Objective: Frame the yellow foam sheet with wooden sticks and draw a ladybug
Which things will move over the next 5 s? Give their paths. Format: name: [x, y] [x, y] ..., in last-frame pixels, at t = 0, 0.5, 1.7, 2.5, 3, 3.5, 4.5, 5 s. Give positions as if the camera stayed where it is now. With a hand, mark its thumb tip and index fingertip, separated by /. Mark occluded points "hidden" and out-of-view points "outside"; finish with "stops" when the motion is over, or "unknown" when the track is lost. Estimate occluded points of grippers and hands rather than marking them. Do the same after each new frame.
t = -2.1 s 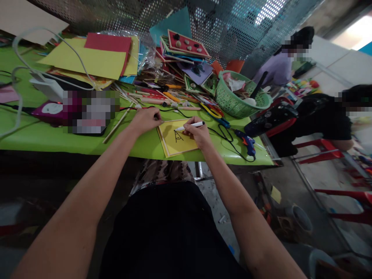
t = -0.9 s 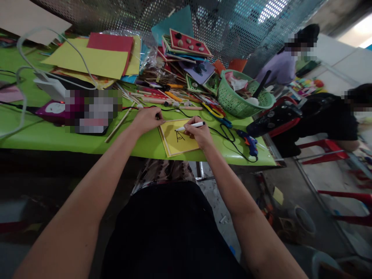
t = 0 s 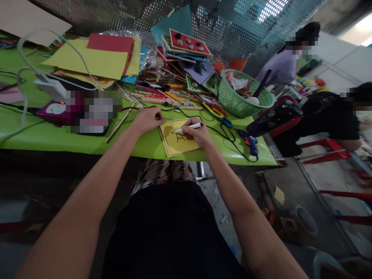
white marker with black end: [188, 129] [187, 130] [191, 131] [197, 129] [196, 124] [194, 126] [194, 126] [197, 128]
right hand: [181, 127]/[185, 129] [180, 129]/[183, 131] [185, 132]/[188, 132] [192, 127]/[194, 128] [190, 123]/[194, 124] [187, 124]/[192, 125] [188, 125]/[192, 126] [193, 126]/[196, 128]

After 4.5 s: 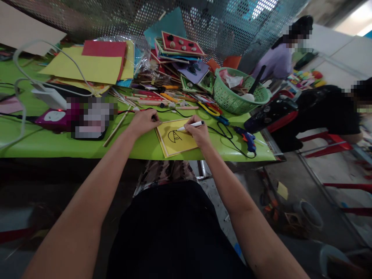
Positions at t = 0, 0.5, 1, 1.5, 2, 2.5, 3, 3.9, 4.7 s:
white marker with black end: [190, 126] [194, 127] [196, 128] [196, 130] [197, 128] [197, 120] [190, 116] [188, 123] [186, 123]
black marker cap: [153, 119] [153, 118] [153, 119] [153, 118] [153, 118] [153, 120] [146, 118] hidden hidden
left hand: [160, 123]/[157, 122] [159, 123]/[157, 122] [159, 123]/[156, 122] [159, 123]/[157, 122] [159, 123]/[157, 122] [160, 123]/[157, 122] [153, 119]/[154, 119] [147, 135]/[162, 127] [147, 135]/[159, 131]
right hand: [184, 125]/[188, 126] [189, 126]/[192, 128] [191, 126]/[195, 129] [190, 128]/[196, 130] [192, 127]/[196, 130] [193, 117]/[193, 117] [184, 116]/[184, 117] [179, 124]/[184, 125] [176, 127]/[182, 126]

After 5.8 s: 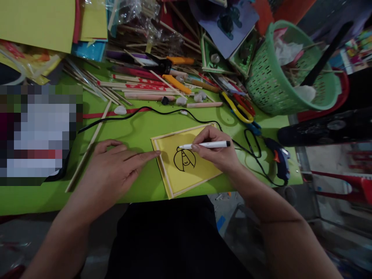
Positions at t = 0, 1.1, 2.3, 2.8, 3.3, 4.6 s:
white marker with black end: [205, 146] [213, 144] [213, 144] [204, 145] [204, 146] [200, 145]
right hand: [189, 148]/[198, 147] [198, 144]/[206, 144] [198, 143]/[205, 142] [188, 149]/[197, 147] [189, 149]/[196, 147] [185, 149]/[193, 146]

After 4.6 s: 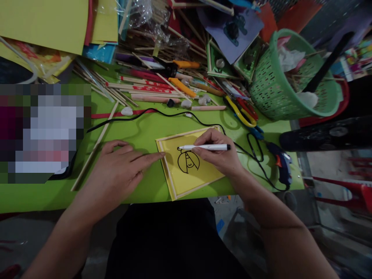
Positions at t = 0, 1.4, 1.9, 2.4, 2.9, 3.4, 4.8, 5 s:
white marker with black end: [205, 147] [207, 148] [206, 148] [207, 148] [216, 147] stops
right hand: [190, 151]/[198, 148] [191, 153]/[200, 148] [190, 152]/[199, 149] [193, 150]/[201, 148] [201, 146]/[209, 146] [199, 147]/[207, 147] [203, 145]/[211, 147] [202, 146]/[211, 147]

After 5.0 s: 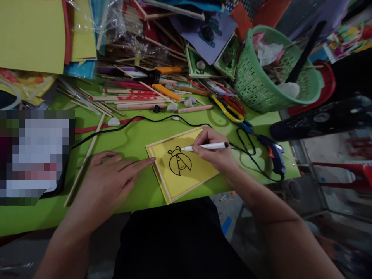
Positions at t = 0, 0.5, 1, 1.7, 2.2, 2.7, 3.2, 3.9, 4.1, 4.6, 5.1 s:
white marker with black end: [205, 147] [203, 146] [202, 146] [201, 149] [199, 150] [198, 149] [190, 149] [198, 147] [198, 148] [196, 147] [200, 143]
right hand: [191, 148]/[200, 147] [190, 147]/[197, 147] [189, 148]/[197, 148] [187, 151]/[194, 148] [185, 152]/[193, 150] [184, 152]/[191, 150] [177, 154]/[183, 149] [185, 149]/[192, 148] [185, 149]/[192, 149] [183, 149]/[191, 147] [188, 142]/[195, 143]

